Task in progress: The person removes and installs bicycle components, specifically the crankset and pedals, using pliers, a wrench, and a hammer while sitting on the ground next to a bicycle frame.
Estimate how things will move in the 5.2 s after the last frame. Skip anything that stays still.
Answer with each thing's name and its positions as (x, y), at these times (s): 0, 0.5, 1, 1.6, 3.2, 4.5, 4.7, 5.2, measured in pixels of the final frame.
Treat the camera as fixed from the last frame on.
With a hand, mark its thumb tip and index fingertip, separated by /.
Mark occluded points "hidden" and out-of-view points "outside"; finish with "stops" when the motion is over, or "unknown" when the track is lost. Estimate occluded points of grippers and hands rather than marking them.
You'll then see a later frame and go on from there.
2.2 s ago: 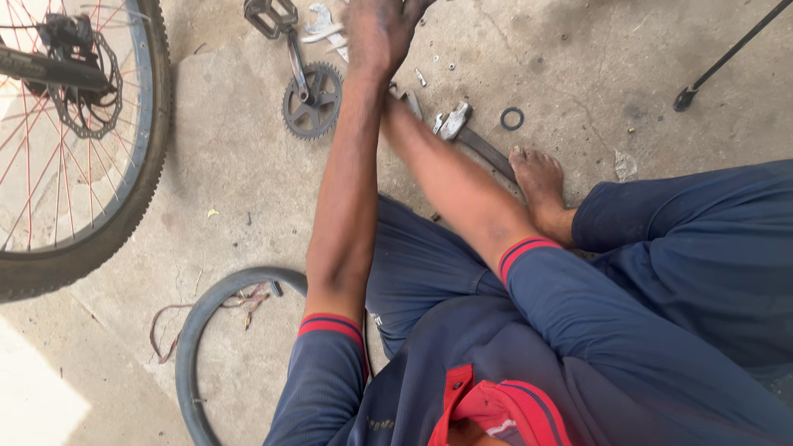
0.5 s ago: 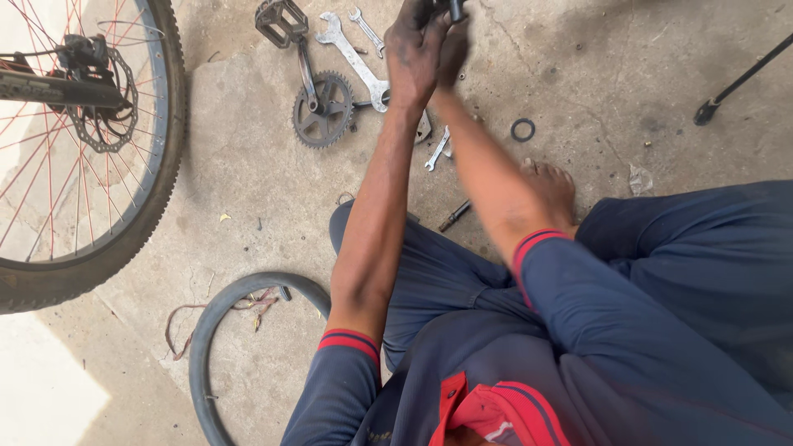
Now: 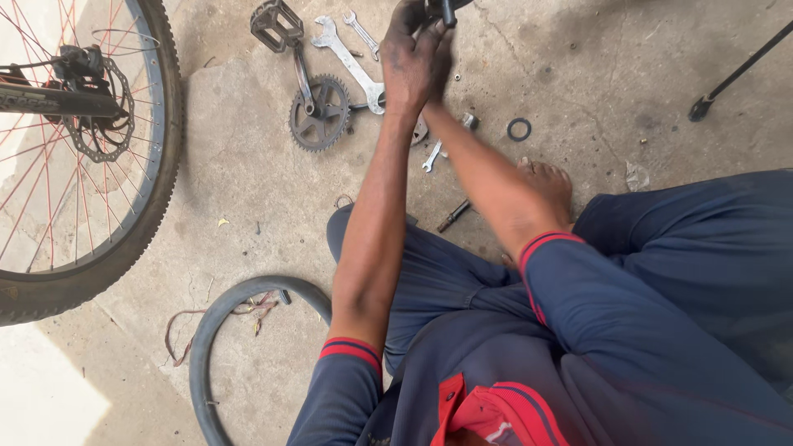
metal slip-joint pliers: hidden hidden (358, 62) (406, 143) stops
left hand: (443, 15)/outside (445, 13)/outside (438, 22)/outside (405, 114)/(403, 110) (413, 124)/(404, 115) stops

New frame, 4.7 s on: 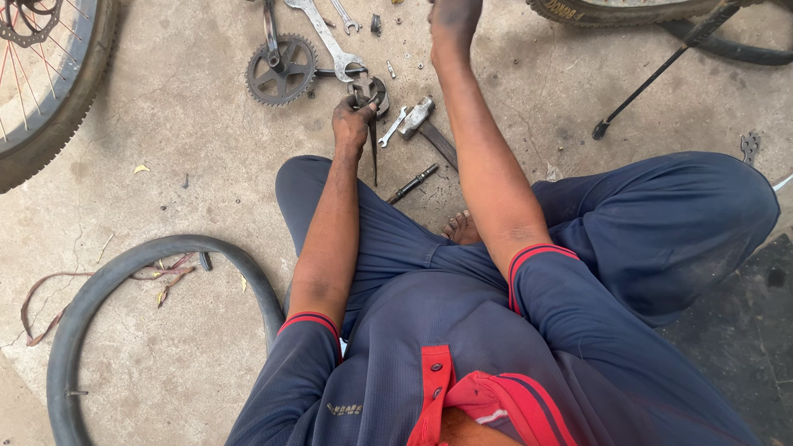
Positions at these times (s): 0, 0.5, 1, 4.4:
metal slip-joint pliers: (370, 119) (370, 121) (371, 122) outside
left hand: (377, 98)/(368, 92) (378, 99)/(366, 90) (379, 99)/(367, 90) (410, 8)/outside
right hand: outside outside outside (275, 16)/outside

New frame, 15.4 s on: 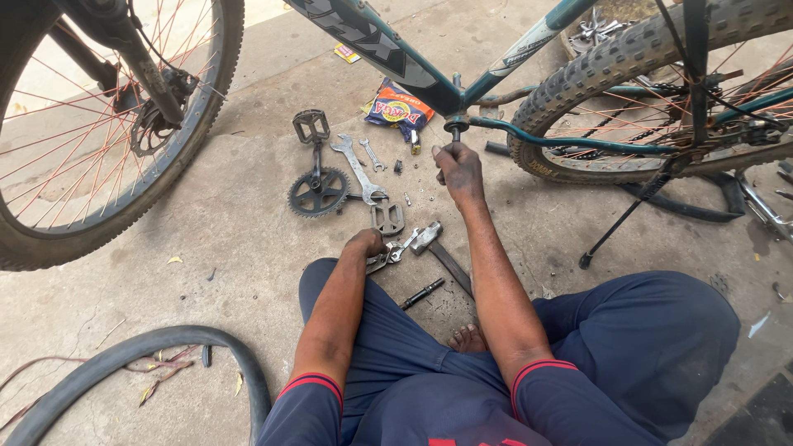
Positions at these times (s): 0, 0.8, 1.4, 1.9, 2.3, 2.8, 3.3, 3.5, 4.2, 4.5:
left hand: (393, 251)/(383, 246) (389, 253)/(382, 246) (385, 234)/(385, 231) (399, 236)/(388, 231) (388, 235)/(388, 233) (386, 243)/(376, 215) (392, 256)/(391, 242) (400, 256)/(398, 247) (394, 280)/(393, 265) (396, 268)/(396, 259)
right hand: (433, 147)/(436, 160) (411, 252)/(425, 249) (408, 247)/(421, 243) (408, 246)/(421, 246) (409, 245)/(421, 247) (411, 247)/(423, 248) (406, 249)/(418, 243) stops

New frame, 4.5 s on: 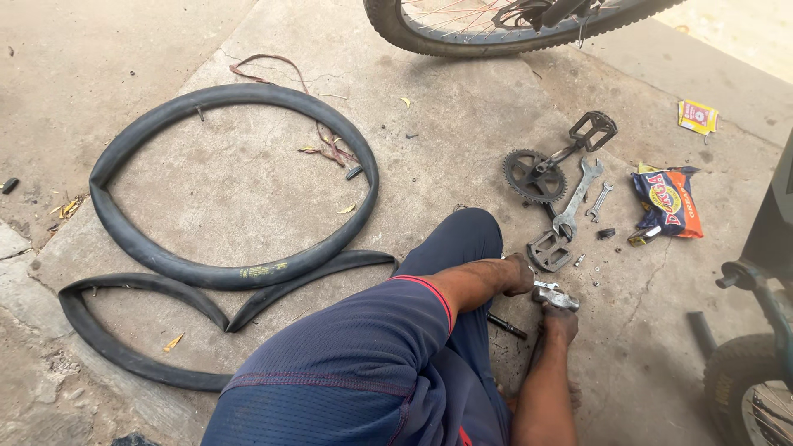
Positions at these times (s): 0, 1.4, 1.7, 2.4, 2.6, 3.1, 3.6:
grey pedal with plain crank arm: (549, 251) (549, 251) (549, 251) (549, 251) (549, 251) (549, 251) (563, 239)

